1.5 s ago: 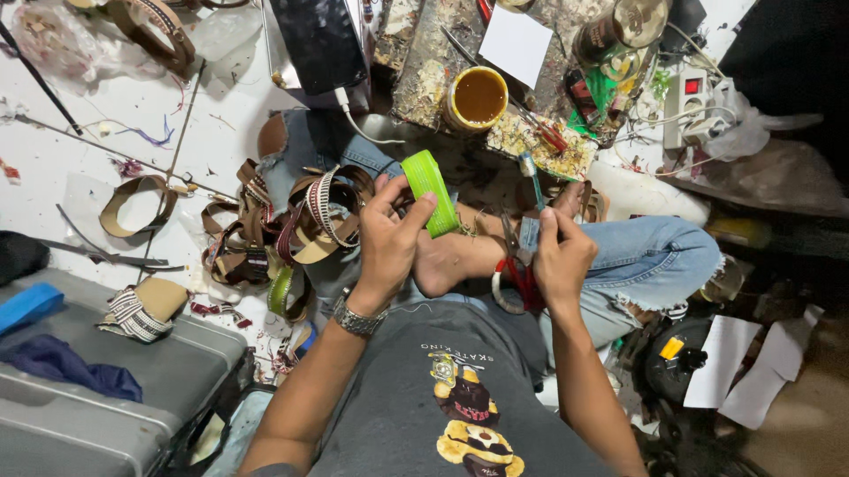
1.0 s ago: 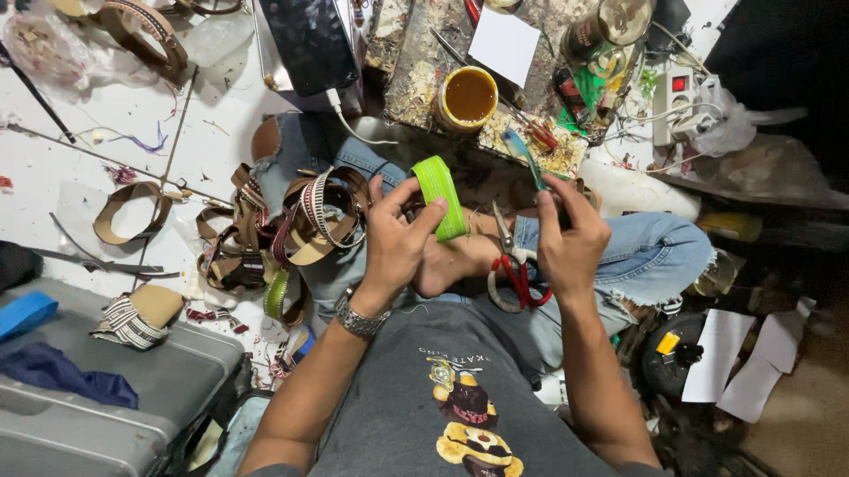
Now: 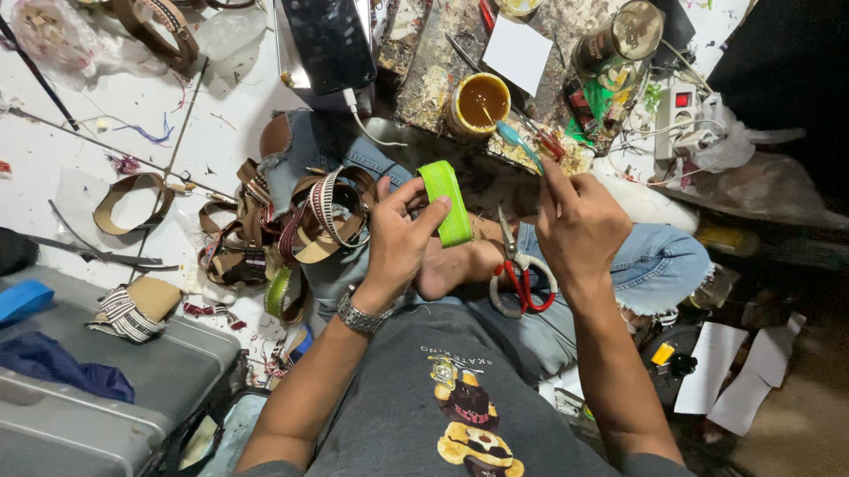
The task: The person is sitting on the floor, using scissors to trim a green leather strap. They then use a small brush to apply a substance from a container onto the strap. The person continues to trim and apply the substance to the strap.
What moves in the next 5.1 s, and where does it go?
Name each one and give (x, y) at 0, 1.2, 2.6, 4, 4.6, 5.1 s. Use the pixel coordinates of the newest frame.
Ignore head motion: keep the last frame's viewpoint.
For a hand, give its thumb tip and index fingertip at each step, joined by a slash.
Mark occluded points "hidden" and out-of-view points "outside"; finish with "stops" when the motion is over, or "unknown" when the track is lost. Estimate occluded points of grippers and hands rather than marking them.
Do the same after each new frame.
green and brown leather strap: (447, 203) (462, 215) (463, 215) (465, 219) (461, 213) (465, 206)
teal toothbrush: (528, 151) (517, 219) (523, 214) (522, 222) (522, 246) (513, 217)
left hand: (450, 199)/(447, 180) (465, 202)/(466, 187) (466, 205)/(467, 191) (468, 210)/(469, 194) (462, 203)/(464, 188) (474, 212)/(470, 189)
right hand: (548, 174)/(542, 165) (523, 226)/(517, 211) (546, 226)/(537, 213) (542, 231)/(535, 218) (550, 250)/(544, 243) (490, 235)/(492, 228)

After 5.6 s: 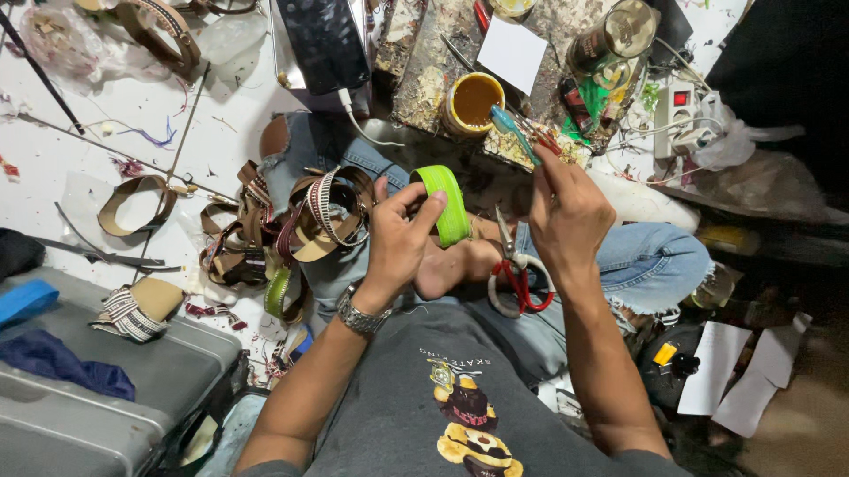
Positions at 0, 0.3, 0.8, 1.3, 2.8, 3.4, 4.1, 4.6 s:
teal toothbrush: (520, 138) (502, 111) (521, 130) (534, 183) (519, 216) (513, 226) (510, 224) (512, 237)
right hand: (538, 167)/(534, 149) (530, 138)/(516, 123) (547, 160)/(537, 143) (548, 210)/(541, 193) (538, 229)/(528, 214) (535, 236)/(524, 222) (537, 229)/(528, 220) (539, 241)/(530, 232)

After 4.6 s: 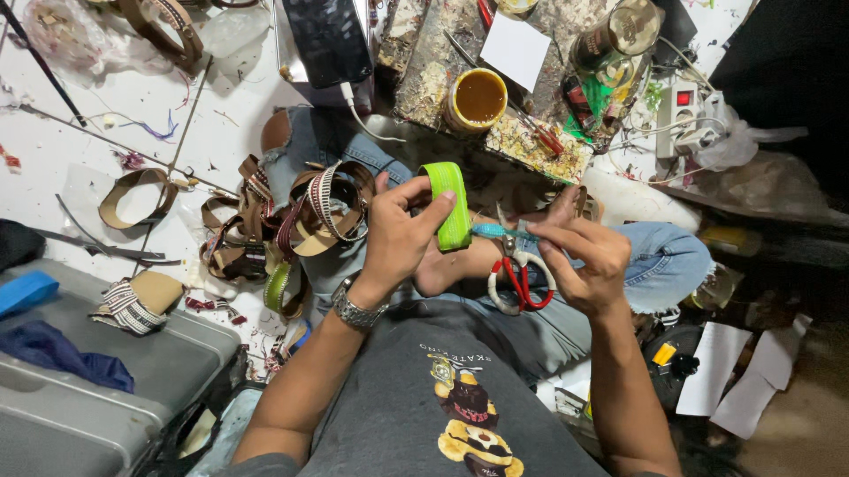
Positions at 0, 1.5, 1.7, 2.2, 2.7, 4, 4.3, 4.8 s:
green and brown leather strap: (450, 205) (446, 194) (444, 185) (443, 190) stops
teal toothbrush: (512, 233) (492, 201) (485, 194) (495, 177) (524, 209) (511, 216) (506, 209) (513, 221)
left hand: (453, 193)/(455, 183) (453, 194)/(447, 173) (457, 199)/(451, 177) (455, 201)/(451, 166) stops
right hand: (539, 238)/(531, 228) (468, 225)/(469, 217) (468, 220)/(469, 211) (513, 194)/(504, 177) (538, 221)/(526, 204) (531, 227)/(524, 213) (528, 218)/(521, 205) (537, 230)/(528, 221)

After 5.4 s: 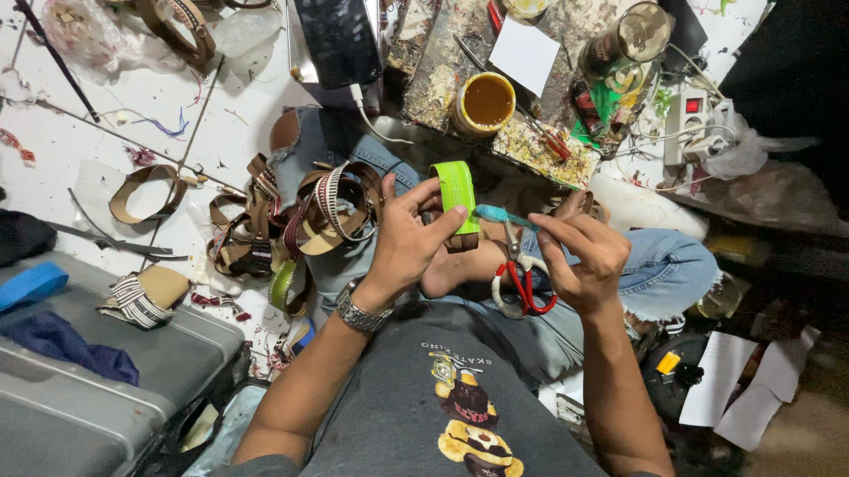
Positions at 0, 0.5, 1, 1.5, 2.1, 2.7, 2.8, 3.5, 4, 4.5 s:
green and brown leather strap: (458, 200) (454, 196) (458, 197) (457, 189) (546, 214) (514, 197) (503, 206) (471, 244) (440, 215) (420, 239)
teal toothbrush: (516, 220) (514, 234) (521, 230) (530, 245) (605, 214) (579, 228) (578, 228) (532, 221) (514, 222) (504, 226)
left hand: (468, 209)/(465, 177) (463, 206)/(458, 174) (469, 207)/(463, 173) (468, 199)/(456, 167) (546, 249)/(535, 230) (497, 171)/(520, 184) (487, 184)/(511, 195) (470, 227)/(483, 228) (486, 275)/(464, 242) (458, 300)/(433, 273)
right hand: (538, 229)/(531, 216) (535, 241)/(529, 232) (540, 240)/(534, 230) (551, 249)/(542, 241) (613, 228)/(578, 177) (581, 247)/(567, 195) (582, 241)/(566, 192) (539, 233)/(524, 186) (526, 241)/(501, 196) (507, 239)/(512, 210)

